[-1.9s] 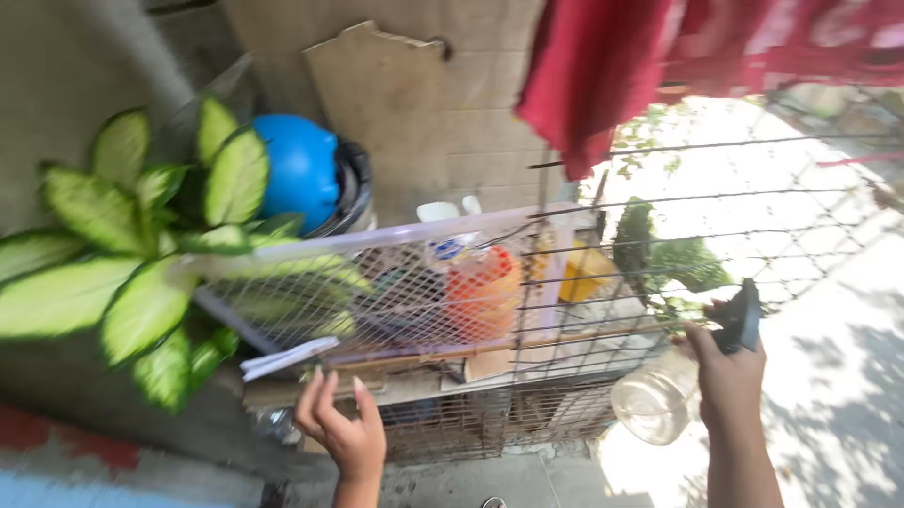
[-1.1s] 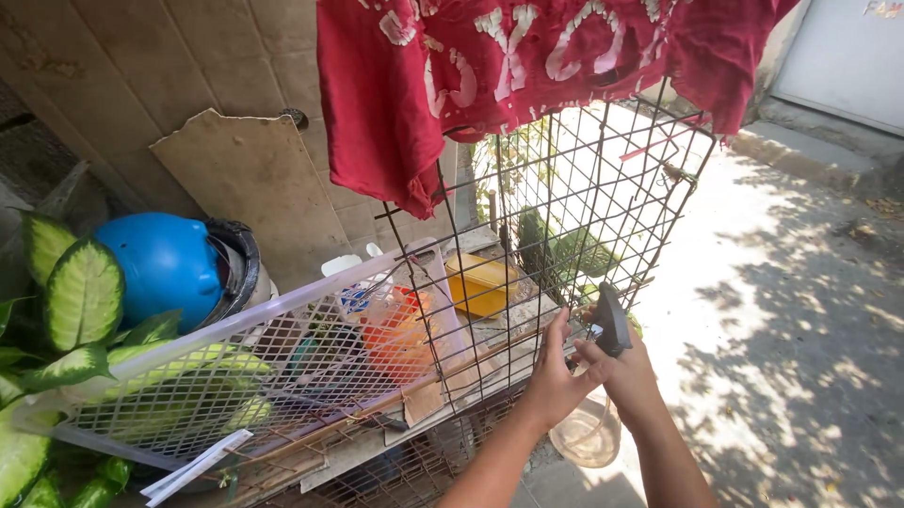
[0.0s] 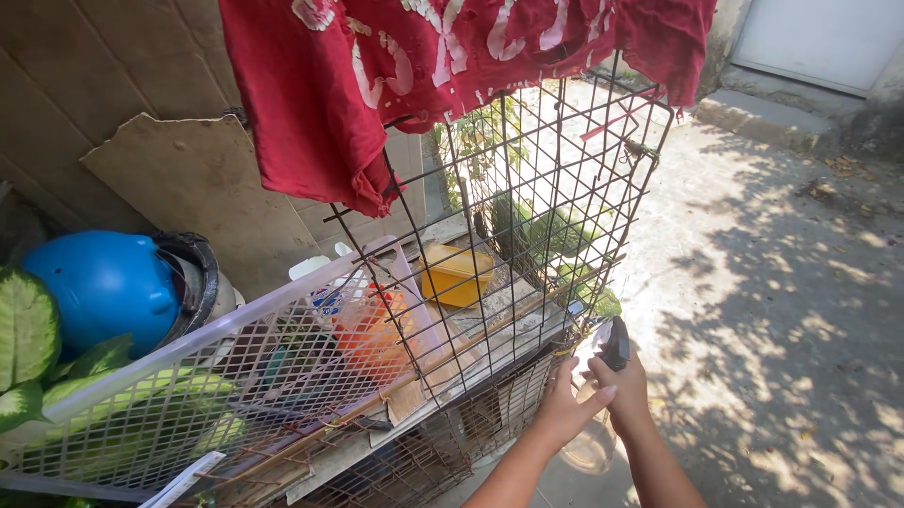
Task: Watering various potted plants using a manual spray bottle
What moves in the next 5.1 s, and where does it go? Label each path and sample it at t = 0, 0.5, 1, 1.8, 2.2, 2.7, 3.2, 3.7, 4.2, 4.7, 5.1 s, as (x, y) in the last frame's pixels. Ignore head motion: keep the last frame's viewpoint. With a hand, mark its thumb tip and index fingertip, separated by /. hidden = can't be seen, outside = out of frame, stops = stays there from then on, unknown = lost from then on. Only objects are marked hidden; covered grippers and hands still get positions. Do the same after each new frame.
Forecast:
clear spray bottle with black trigger head: (595, 409) (608, 421) (616, 448) (625, 449) (676, 448) (636, 444) (661, 408) (686, 369) (679, 380) (683, 368) (687, 355)
left hand: (609, 391)/(578, 359) (622, 404)/(592, 371) (630, 421)/(606, 390) (642, 423)/(615, 387) (586, 374)/(570, 360) (610, 381)/(603, 368) (645, 363)/(627, 353) (696, 339)/(649, 316) (690, 340)/(640, 319) (701, 340)/(646, 317) (707, 329)/(648, 303)
right hand: (595, 363)/(600, 350) (603, 371)/(612, 356) (610, 395)/(626, 399) (619, 395)/(627, 384) (663, 404)/(686, 388) (619, 394)/(636, 377) (640, 370)/(639, 353) (656, 338)/(651, 323) (645, 348)/(641, 333) (654, 344)/(661, 325) (655, 338)/(665, 299)

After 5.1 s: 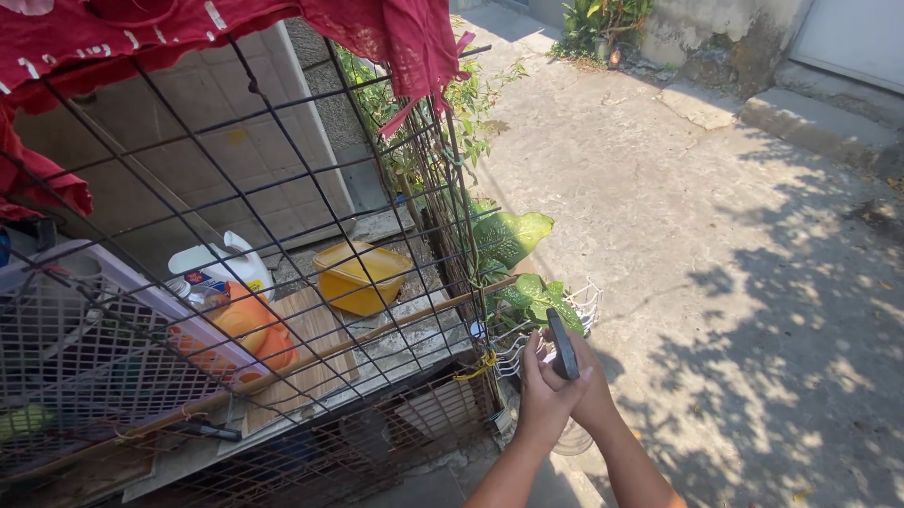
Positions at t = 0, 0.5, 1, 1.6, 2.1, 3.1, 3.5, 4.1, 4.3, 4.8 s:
clear spray bottle with black trigger head: (568, 401) (568, 382) (570, 394) (554, 415) (562, 419) (560, 407) (561, 412) stops
left hand: (587, 374)/(539, 333) (601, 357)/(565, 304) (594, 355)/(558, 320) (546, 365)/(545, 358) (563, 372)/(554, 361) (560, 367)/(556, 353) (561, 373)/(561, 356) (559, 373)/(554, 354) (556, 371)/(554, 359) (560, 373)/(557, 360)
right hand: (539, 375)/(562, 331) (541, 377)/(570, 296) (563, 429)/(579, 378) (546, 446)/(567, 397) (549, 450)/(574, 404) (551, 438)/(575, 388) (549, 442)/(573, 395) (545, 443)/(569, 396) (544, 441)/(567, 395) (543, 444)/(560, 401)

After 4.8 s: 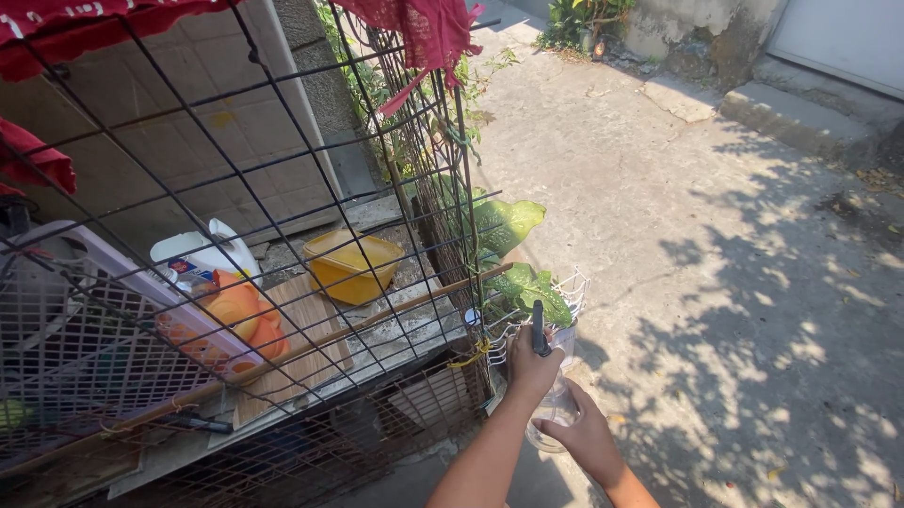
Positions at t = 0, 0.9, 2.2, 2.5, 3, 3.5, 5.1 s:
clear spray bottle with black trigger head: (549, 392) (555, 398) (565, 324) (558, 315) (553, 318) (545, 322) outside
left hand: (552, 352)/(549, 340) (561, 360)/(549, 342) (560, 267)/(548, 246) (550, 263)/(541, 247) (548, 261)/(536, 249) (539, 269)/(518, 249) outside
right hand: (536, 421)/(551, 380) (540, 428)/(557, 386) (553, 357)/(574, 302) (548, 349)/(569, 294) (541, 346)/(561, 294) (531, 363)/(551, 294) outside

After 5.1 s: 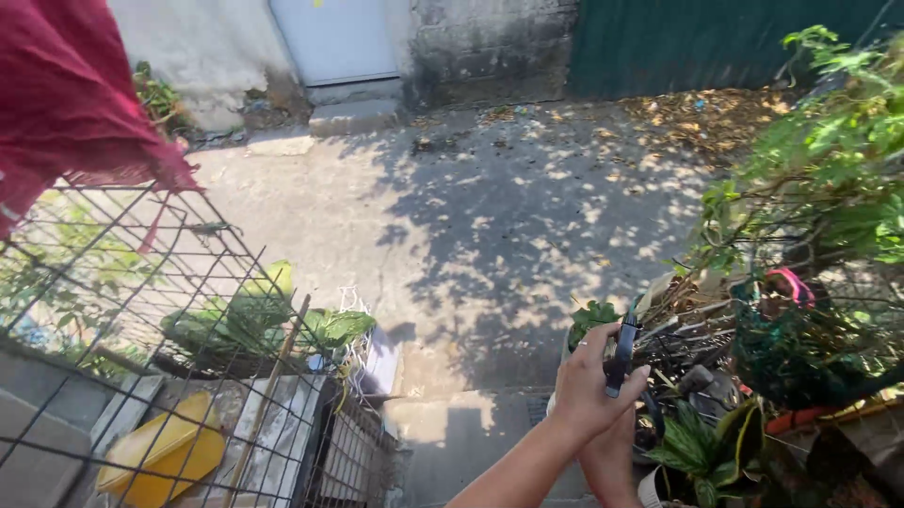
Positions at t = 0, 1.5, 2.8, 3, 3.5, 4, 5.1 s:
clear spray bottle with black trigger head: (600, 409) (729, 461) (690, 467) (690, 473) (694, 474) (694, 474) (684, 478)
left hand: (645, 371)/(621, 330) (804, 435)/(803, 422) (756, 451)/(741, 429) (748, 455)/(739, 437) (754, 456)/(743, 439) (750, 454)/(744, 437) (737, 461)/(732, 443)
right hand: (574, 507)/(593, 475) (678, 459)/(739, 460) (643, 470)/(708, 467) (640, 474)/(696, 470) (644, 472)/(703, 469) (643, 473)/(714, 468) (634, 476)/(681, 472)

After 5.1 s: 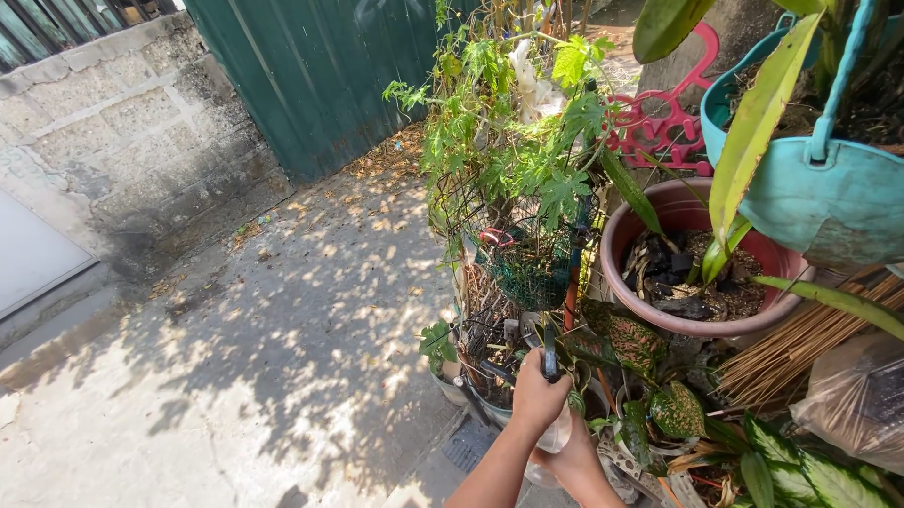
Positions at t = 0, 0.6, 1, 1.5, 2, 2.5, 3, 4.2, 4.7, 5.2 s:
clear spray bottle with black trigger head: (554, 418) (553, 424) (555, 423) (558, 426) (557, 427) (554, 429) (577, 429) (647, 441) (656, 424) (750, 352)
left hand: (566, 378)/(556, 367) (564, 385)/(554, 376) (566, 382)/(556, 376) (572, 382)/(561, 371) (571, 383)/(561, 365) (568, 386)/(555, 361) (598, 391)/(594, 357) (690, 413)/(686, 386) (719, 412)/(699, 332) (844, 284)/(831, 235)
right hand: (529, 448)/(552, 413) (530, 454)/(555, 425) (532, 450)/(559, 416) (534, 447)/(562, 408) (532, 450)/(560, 413) (532, 453)/(557, 412) (538, 447)/(563, 406) (592, 438)/(641, 405) (606, 441)/(667, 405) (687, 408)/(786, 317)

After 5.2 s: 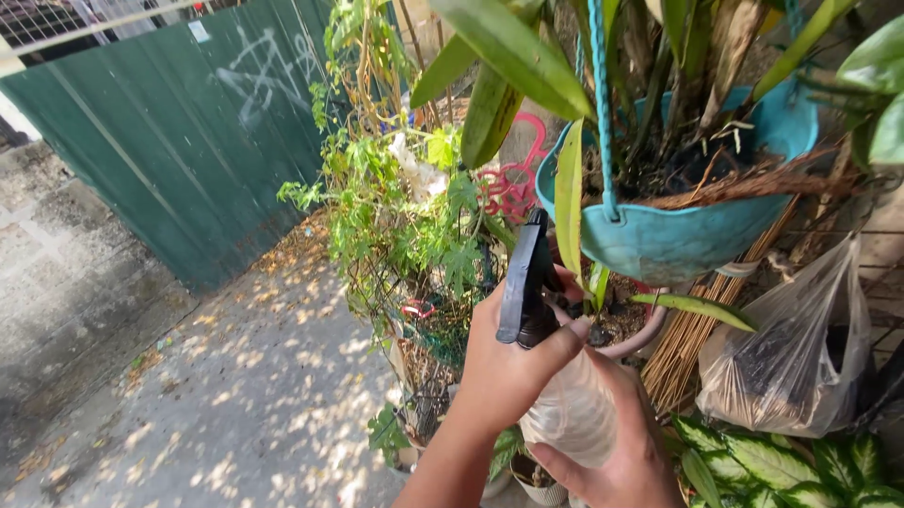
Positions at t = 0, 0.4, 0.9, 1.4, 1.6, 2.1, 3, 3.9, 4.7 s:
clear spray bottle with black trigger head: (561, 388) (579, 394) (620, 394) (665, 397) (657, 401) (668, 469) outside outside (902, 350)
left hand: (586, 326)/(577, 288) (624, 353)/(607, 272) (681, 342)/(668, 287) (738, 339)/(724, 270) (729, 339)/(707, 284) (809, 500)/(699, 309) outside outside outside/(805, 321)
right hand: (540, 447)/(593, 348) (549, 448)/(616, 355) (580, 441)/(652, 364) (611, 440)/(695, 358) (613, 448)/(674, 356) (616, 479)/(661, 395) (844, 472)/outside outside (867, 223)/(858, 202)

